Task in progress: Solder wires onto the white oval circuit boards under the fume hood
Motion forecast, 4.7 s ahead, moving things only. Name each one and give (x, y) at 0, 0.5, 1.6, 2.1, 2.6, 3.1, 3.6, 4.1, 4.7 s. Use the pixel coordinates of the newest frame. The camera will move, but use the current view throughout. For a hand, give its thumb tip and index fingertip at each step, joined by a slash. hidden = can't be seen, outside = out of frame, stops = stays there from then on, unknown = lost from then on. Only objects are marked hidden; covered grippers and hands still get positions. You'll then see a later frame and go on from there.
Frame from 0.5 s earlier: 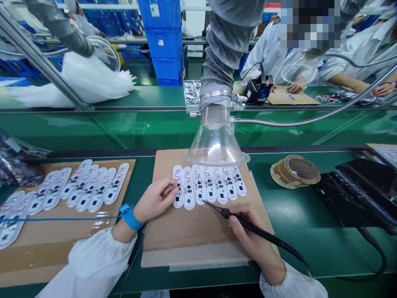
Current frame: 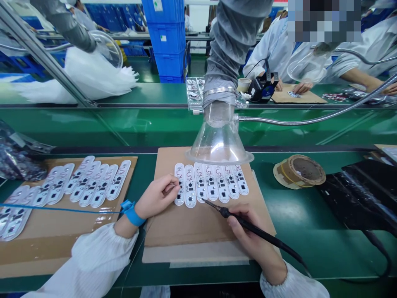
black soldering iron: (248, 225) (245, 225) (240, 229) (239, 229) (239, 229) (237, 230) (237, 229) (241, 230) (240, 230)
right hand: (230, 214)/(230, 213) (227, 217)/(227, 214) (223, 217)/(222, 218) (220, 217)/(220, 217) (221, 218)/(221, 217) (218, 219)/(219, 217) (218, 219)/(219, 217) (225, 218)/(225, 215) (222, 218)/(222, 217)

